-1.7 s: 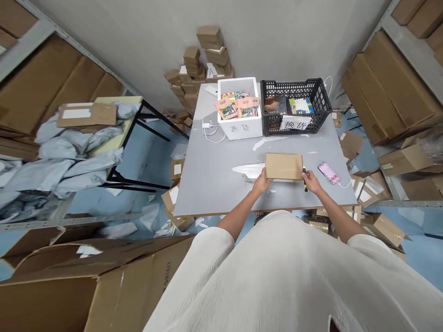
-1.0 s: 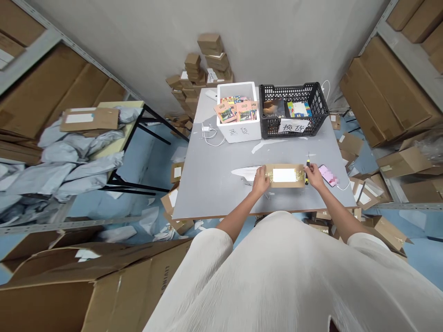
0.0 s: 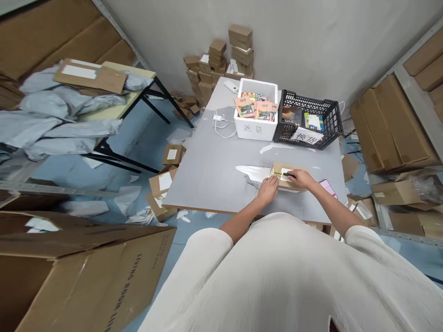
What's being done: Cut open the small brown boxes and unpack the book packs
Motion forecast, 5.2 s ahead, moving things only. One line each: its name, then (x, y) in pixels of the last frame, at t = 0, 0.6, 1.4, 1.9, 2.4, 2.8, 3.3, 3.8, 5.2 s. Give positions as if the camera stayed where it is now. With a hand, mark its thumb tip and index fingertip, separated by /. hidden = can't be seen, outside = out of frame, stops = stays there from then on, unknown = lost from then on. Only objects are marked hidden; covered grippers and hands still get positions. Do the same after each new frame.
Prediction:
black and yellow utility knife: (285, 174) (286, 175) (317, 182) (324, 182) (323, 187) (316, 184) (313, 185) (319, 198) (312, 192)
left hand: (275, 189)/(281, 180) (275, 189)/(281, 180) (279, 185)/(281, 178) (280, 185)/(283, 181) (295, 191)/(296, 181) (291, 192)/(295, 182) (290, 193)/(293, 183) (290, 192)/(294, 182) (294, 184)/(299, 173)
right hand: (288, 177)/(286, 175) (290, 177)/(288, 177) (315, 184)/(316, 185) (325, 185)/(323, 186) (323, 189)/(322, 191) (319, 186)/(317, 187) (313, 189)/(315, 191) (316, 198)/(317, 201) (311, 194)/(309, 187)

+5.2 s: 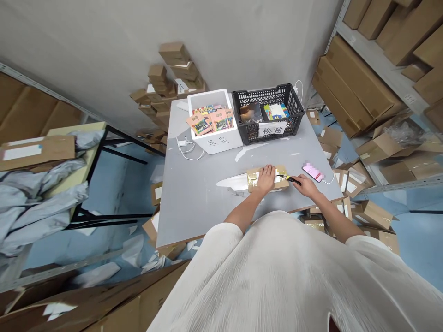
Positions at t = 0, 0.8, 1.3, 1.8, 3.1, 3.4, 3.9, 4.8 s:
small brown cardboard box: (268, 178) (268, 180) (268, 179) (269, 174) (259, 181) stops
black and yellow utility knife: (293, 180) (290, 171) (274, 168) (282, 177) (288, 176) (285, 174) (291, 184) (291, 182)
left hand: (274, 179)/(276, 167) (272, 185)/(270, 172) (259, 188)/(256, 179) (267, 175)/(264, 167) (276, 190)/(275, 179) (275, 190)/(275, 180) (274, 190)/(275, 179) (266, 178)/(269, 168)
right hand: (293, 182)/(290, 177) (292, 175)/(290, 169) (276, 172)/(275, 169) (280, 179)/(280, 178) (291, 178)/(291, 178) (286, 175)/(286, 176) (291, 186)/(296, 188) (291, 184)/(286, 179)

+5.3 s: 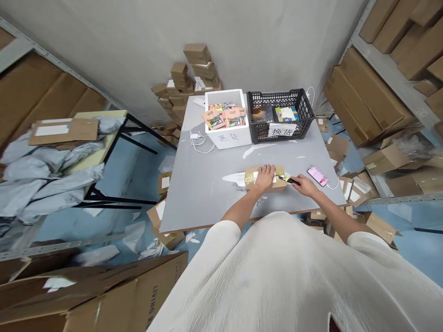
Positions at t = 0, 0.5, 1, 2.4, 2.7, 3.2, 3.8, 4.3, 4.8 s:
black and yellow utility knife: (293, 182) (302, 172) (299, 173) hidden (293, 185) stops
left hand: (273, 175)/(275, 167) (273, 176)/(274, 169) (261, 180)/(261, 172) (255, 185)/(245, 170) (255, 186)/(251, 174) (251, 188)/(253, 189) (254, 196)/(264, 187) (251, 196)/(249, 175) (254, 198)/(253, 168)
right hand: (293, 184)/(289, 178) (302, 176)/(301, 171) (299, 180)/(300, 176) (285, 173)/(284, 167) (280, 172)/(277, 166) (279, 172)/(278, 166) (274, 179)/(276, 167) (275, 180)/(276, 167) (280, 178)/(282, 162)

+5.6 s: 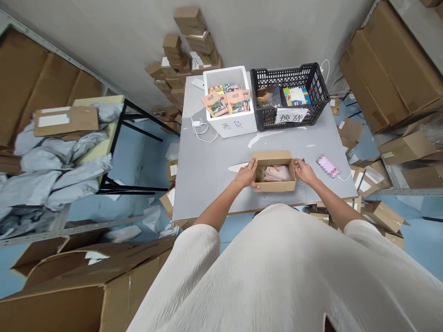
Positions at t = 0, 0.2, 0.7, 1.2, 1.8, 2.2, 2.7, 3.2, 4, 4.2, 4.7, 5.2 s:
translucent white wrapping bag: (276, 173) (276, 173) (269, 174) (275, 175) (275, 174) (279, 170) (305, 135) (327, 132) (302, 170) (303, 171) (305, 176) (305, 176)
pink book pack: (274, 172) (274, 172) hidden hidden hidden (280, 169) (314, 131) (341, 124) (305, 162) stops
left hand: (259, 189)/(259, 159) (260, 189)/(259, 159) (263, 187)/(261, 158) (262, 186)/(261, 159) (263, 187)/(260, 159) (260, 188)/(260, 159) (258, 188)/(259, 159) (257, 187)/(258, 159) (267, 185)/(265, 161) (269, 180)/(265, 161) (268, 180)/(266, 168) (275, 184)/(274, 183)
right hand: (296, 167)/(292, 159) (294, 163)/(291, 159) (272, 175)/(268, 172) (274, 175)/(268, 174) (272, 174)/(270, 176) (279, 167)/(278, 166) (321, 126)/(325, 128) (354, 124)/(357, 123) (309, 163)/(312, 160) (306, 161)/(312, 150) (295, 167)/(293, 163) (295, 178)/(293, 181)

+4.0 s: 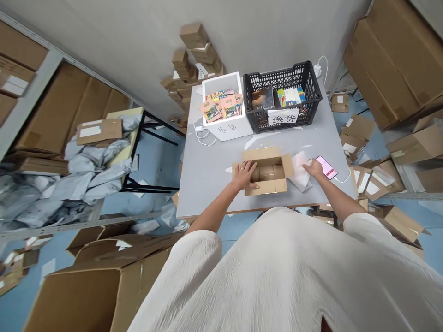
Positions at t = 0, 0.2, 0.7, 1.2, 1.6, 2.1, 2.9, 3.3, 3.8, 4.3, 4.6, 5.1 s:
small brown cardboard box: (265, 172) (265, 171) (264, 171) (264, 169) (248, 157) (209, 156) stops
translucent white wrapping bag: (300, 172) (301, 173) (304, 178) (304, 178) (304, 178) (304, 178) (304, 178) (295, 179) (296, 181) (296, 183) (297, 184) (292, 177)
left hand: (258, 187)/(257, 163) (259, 182)/(256, 163) (258, 182)/(257, 170) (266, 186)/(266, 185) (248, 174)/(250, 174) (212, 172)/(217, 169) (237, 169)/(243, 164) (269, 178)/(275, 173) (287, 186)/(289, 176) (288, 185)/(288, 176) (286, 181)/(288, 177) (278, 176)/(283, 171)
right hand: (303, 165)/(307, 162) (299, 162)/(306, 150) (285, 169)/(284, 164) (285, 180)/(284, 183) (269, 169)/(266, 172) (228, 165)/(228, 167) (255, 163)/(251, 160) (293, 175)/(291, 171) (298, 181)/(297, 175) (300, 175)/(296, 174) (302, 174)/(298, 170) (296, 174)/(295, 169)

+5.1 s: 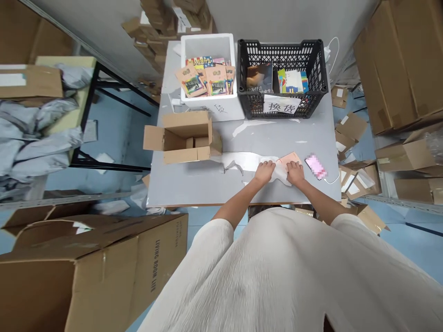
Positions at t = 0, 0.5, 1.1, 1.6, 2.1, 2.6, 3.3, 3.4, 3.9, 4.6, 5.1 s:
translucent white wrapping bag: (280, 172) (259, 164) (221, 149) (191, 139) stops
pink book pack: (289, 162) (290, 164) (290, 164) (290, 164) (290, 164) (290, 164) (288, 163) (288, 162) (287, 163) (270, 171) (271, 170)
left hand: (267, 172)/(273, 167) (252, 167)/(258, 162) (203, 152)/(210, 151) (178, 155)/(187, 148) (189, 152)/(196, 141) (224, 153)/(234, 146) (277, 174)/(282, 169) (280, 175)/(284, 171) (281, 177)/(284, 173) (261, 171)/(263, 170) (265, 180)/(266, 175)
right hand: (286, 171)/(285, 165) (264, 165)/(260, 158) (212, 151)/(211, 146) (189, 148)/(187, 147) (202, 147)/(198, 140) (240, 150)/(236, 145) (292, 168)/(291, 163) (294, 168)/(293, 161) (295, 163)/(294, 157) (279, 177)/(275, 175) (274, 180)/(273, 175)

